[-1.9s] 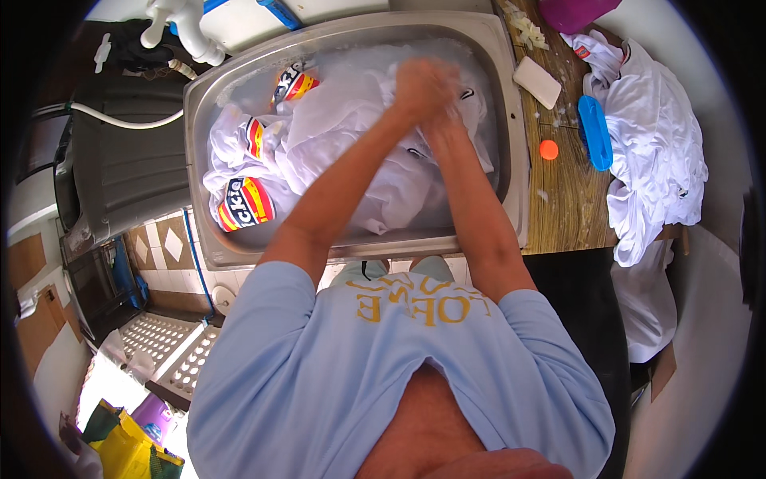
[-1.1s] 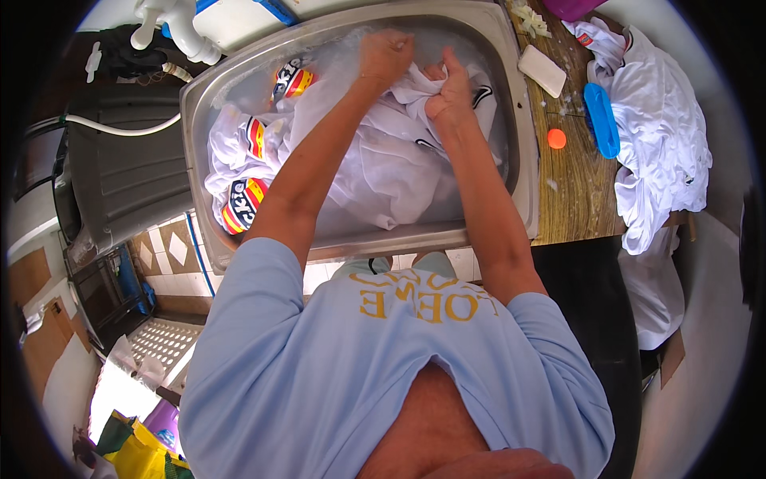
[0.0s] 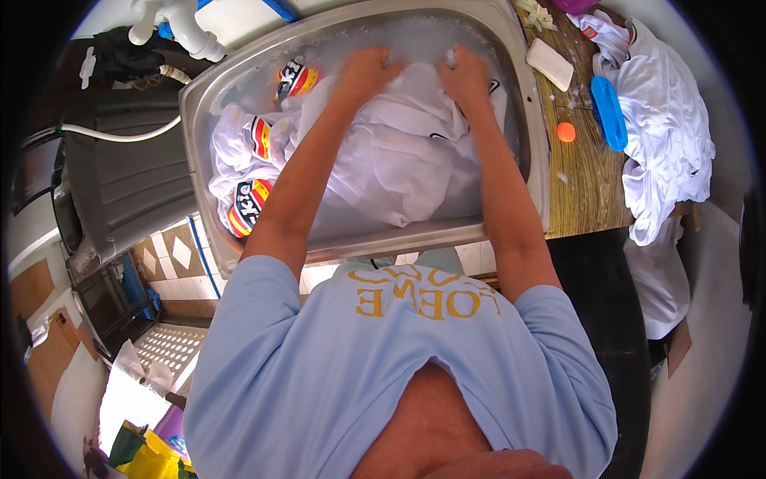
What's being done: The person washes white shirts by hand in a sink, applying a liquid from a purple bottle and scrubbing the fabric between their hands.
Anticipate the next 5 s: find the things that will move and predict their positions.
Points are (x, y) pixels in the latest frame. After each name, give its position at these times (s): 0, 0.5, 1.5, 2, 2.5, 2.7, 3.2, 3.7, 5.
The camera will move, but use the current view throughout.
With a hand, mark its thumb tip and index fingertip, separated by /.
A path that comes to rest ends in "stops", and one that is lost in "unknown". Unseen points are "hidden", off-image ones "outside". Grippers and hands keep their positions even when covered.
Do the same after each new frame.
white shirt with colorful logo: (397, 138) (392, 130) (403, 131) (382, 134) (409, 154) (408, 146) (390, 134) (420, 107) (448, 97)
left hand: (403, 67)/(386, 64) (468, 56)/(462, 66) (389, 14)/(378, 56) (501, 70)/(474, 85) (384, 112)/(365, 129) (362, 155)/(342, 172) (251, 115)/(249, 107) (295, 26)/(319, 26) (350, 61)/(310, 9)
right hand: (441, 65)/(452, 62) (454, 38)/(436, 39) outside/(470, 12) (450, 50)/(429, 49) (462, 125)/(461, 148) (450, 88)/(453, 69) (533, 10)/outside (573, 9)/(554, 17) (652, 58)/(638, 38)

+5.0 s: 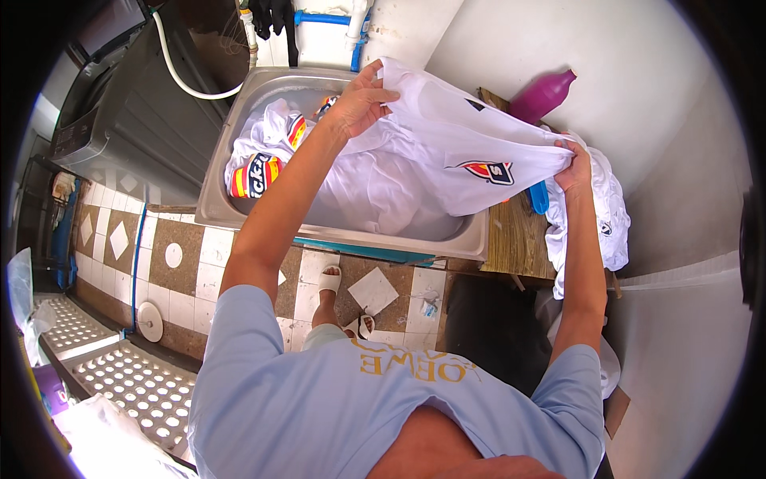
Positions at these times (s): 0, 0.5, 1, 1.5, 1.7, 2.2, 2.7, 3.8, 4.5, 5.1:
white shirt with colorful logo: (431, 150) (470, 108) (463, 94) (456, 81) (433, 141) (409, 168) (418, 156) (416, 138) (424, 145) (405, 135)
right hand: (568, 140)/(561, 130) (656, 21)/(647, 10) unknown

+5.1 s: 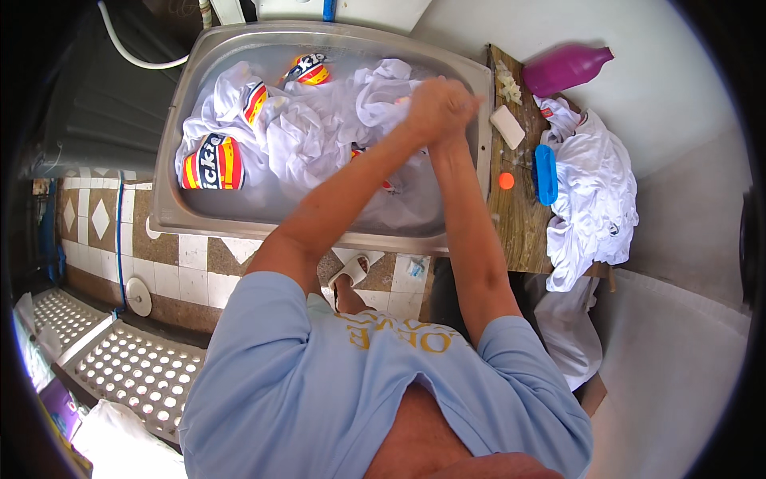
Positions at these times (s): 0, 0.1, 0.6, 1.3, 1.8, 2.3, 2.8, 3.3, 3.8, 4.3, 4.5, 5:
white shirt with colorful logo: (393, 102) (385, 100) (413, 100) (392, 101) (412, 100) (407, 122) (417, 97) (398, 103) (414, 101) (429, 107) (415, 108) (420, 115)
left hand: (476, 109)/(452, 114) (451, 77)/(431, 87) (416, 45)/(390, 64) (445, 67)/(427, 77) (400, 48)/(395, 53) (387, 101)/(383, 94) (401, 48)/(389, 64) (456, 87)/(434, 96) (426, 26)/(410, 55) (483, 63)/(480, 84) (519, 123)/(492, 124) (454, 44)/(426, 68)
right hand: (437, 81)/(424, 75) (448, 78)/(426, 74) (469, 99)/(467, 103) (444, 65)/(424, 63) (444, 108)/(449, 110) (425, 121)/(429, 124) (484, 91)/(476, 94) (445, 84)/(431, 75) (438, 73)/(438, 83) (477, 87)/(467, 83) (462, 85)/(451, 76) (466, 79)/(445, 83)

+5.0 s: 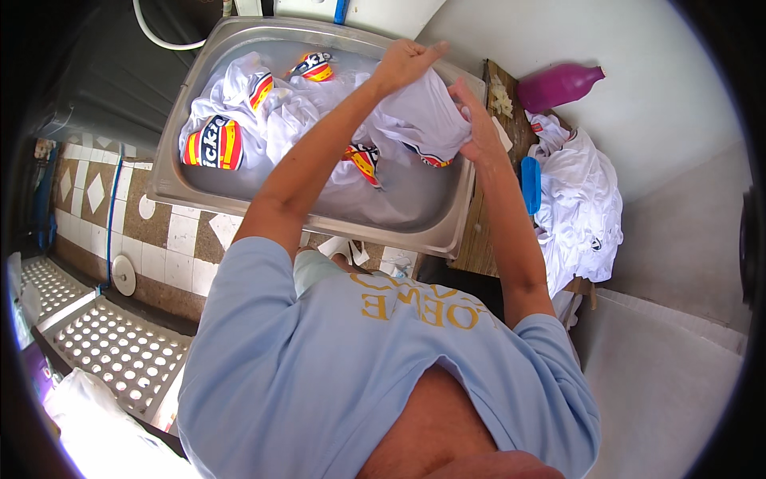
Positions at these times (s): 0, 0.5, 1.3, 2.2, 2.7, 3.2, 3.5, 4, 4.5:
white shirt with colorful logo: (419, 120) (424, 129) (409, 126) (432, 114) (399, 111) (391, 127) (394, 121) (409, 114) (415, 122)
left hand: (458, 56)/(430, 76) (427, 94)/(428, 85) (321, 105)/(320, 98) (157, 218)/(150, 213) (383, 55)/(386, 53) (368, 100)/(360, 91) (368, 92)/(369, 87) (445, 137)/(432, 135) (391, 81)/(380, 81)
right hand: (466, 90)/(447, 92) (456, 108)/(449, 99) (433, 117)/(430, 111) (516, 89)/(478, 62) (418, 94)/(414, 85) (404, 114)/(416, 116) (419, 107)/(419, 108) (423, 104)/(411, 97) (396, 92)/(385, 95)

